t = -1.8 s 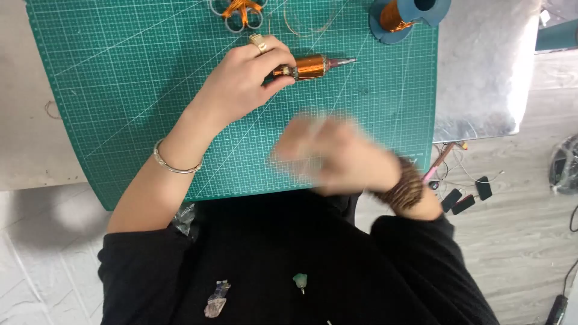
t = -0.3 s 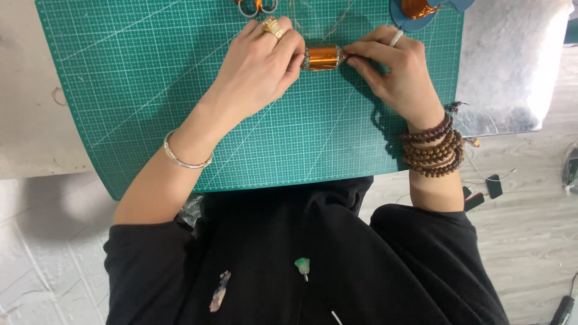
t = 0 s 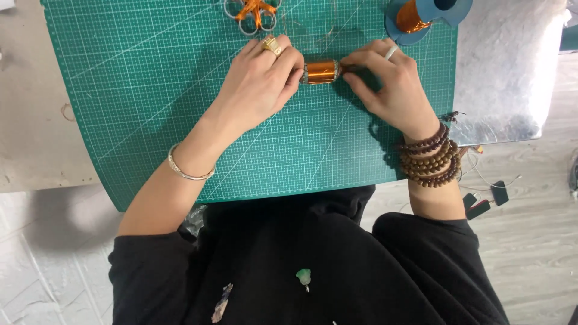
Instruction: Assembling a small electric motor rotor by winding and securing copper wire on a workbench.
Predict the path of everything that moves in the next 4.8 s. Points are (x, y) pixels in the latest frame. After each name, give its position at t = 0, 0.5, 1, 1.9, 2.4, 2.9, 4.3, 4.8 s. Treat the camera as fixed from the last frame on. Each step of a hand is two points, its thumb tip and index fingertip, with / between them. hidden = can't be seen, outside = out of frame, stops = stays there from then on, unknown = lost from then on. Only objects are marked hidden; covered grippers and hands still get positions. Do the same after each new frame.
left hand: (298, 64)/(294, 67) (300, 67)/(292, 72) (298, 67)/(293, 73) (304, 76)/(296, 75) (304, 83)/(295, 76) (305, 87)/(292, 78) (301, 86)/(295, 79) (303, 86)/(299, 74)
right hand: (345, 73)/(345, 62) (332, 76)/(337, 67) (340, 69)/(336, 70) (331, 86)/(338, 80) (342, 89)/(338, 81) (335, 73)/(341, 75) (340, 83)/(346, 78) (342, 84)/(341, 81)

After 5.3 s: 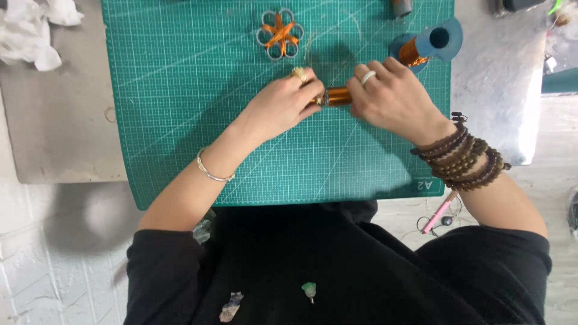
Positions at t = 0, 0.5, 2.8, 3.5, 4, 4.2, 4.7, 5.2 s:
thin strand of copper wire: (330, 50) (330, 50) hidden (274, 92) (293, 92) (307, 88) (306, 77) (306, 83)
left hand: (316, 108)/(315, 97) (318, 109)/(320, 96) (221, 68)/(216, 81) (232, 86)/(234, 89) (271, 108)/(273, 108) (296, 100)/(286, 93) (297, 73)/(287, 79) (297, 79)/(290, 85)
right hand: (359, 84)/(364, 93) (354, 94)/(352, 89) (534, 91)/(550, 69) (311, 77)/(312, 69) (312, 74)/(314, 74) (312, 74)/(313, 75) (316, 74)/(316, 77) (319, 79)/(313, 81)

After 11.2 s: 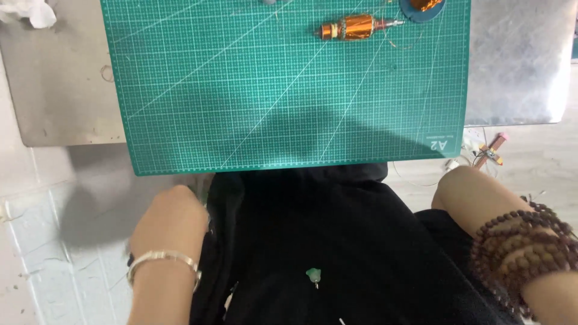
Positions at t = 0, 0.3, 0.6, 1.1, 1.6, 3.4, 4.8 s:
copper-wound motor rotor: (357, 27) (353, 32) (347, 41) (320, 58) (324, 62) (328, 57) (331, 61)
thin strand of copper wire: (388, 36) (388, 36) (375, 25) (355, 26) (351, 25) hidden (352, 81)
right hand: (547, 196)/(546, 195) (414, 14)/(409, 11) (379, 28)/(381, 15) (380, 21)/(380, 22) (364, 22)/(365, 35) (525, 31)/(525, 3) (340, 32)/(342, 36)

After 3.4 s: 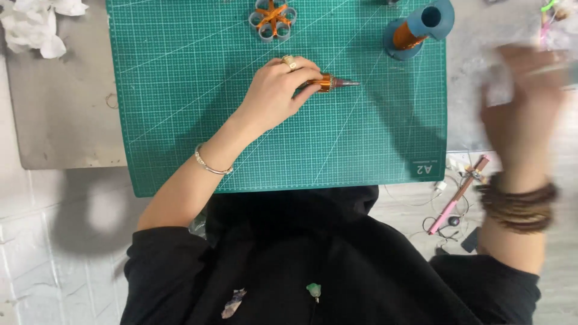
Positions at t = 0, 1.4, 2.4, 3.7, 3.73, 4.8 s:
thin strand of copper wire: hidden (343, 108) (328, 116) (321, 112) (321, 112) (314, 111)
left hand: (318, 85)/(321, 79) (314, 83)/(319, 81) (316, 77)/(308, 89) (327, 67)/(321, 67) (325, 69)/(320, 66) (312, 77)/(303, 83)
right hand: (495, 74)/(493, 50) (332, 69)/(334, 73) (328, 75)/(328, 76) (333, 76)/(334, 76) (332, 76)/(334, 76) (331, 75)/(329, 75)

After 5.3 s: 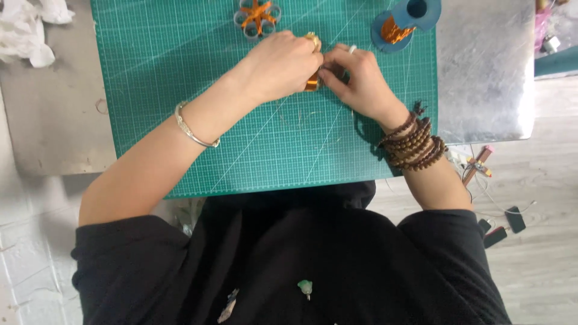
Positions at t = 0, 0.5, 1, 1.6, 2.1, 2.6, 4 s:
thin strand of copper wire: (305, 113) (306, 109) (306, 118) (302, 116) (303, 123) (307, 123) (290, 134)
left hand: (310, 66)/(304, 71) (302, 78)/(305, 74) (298, 69)/(294, 79) (300, 82)/(301, 70) (300, 87)/(294, 84) (299, 84)/(303, 79) (298, 90)/(293, 92)
right hand: (320, 71)/(321, 70) (318, 70)/(316, 72) (316, 65)/(316, 69) (310, 86)/(309, 70) (313, 79)/(310, 77) (316, 70)/(317, 75) (314, 78)/(312, 76)

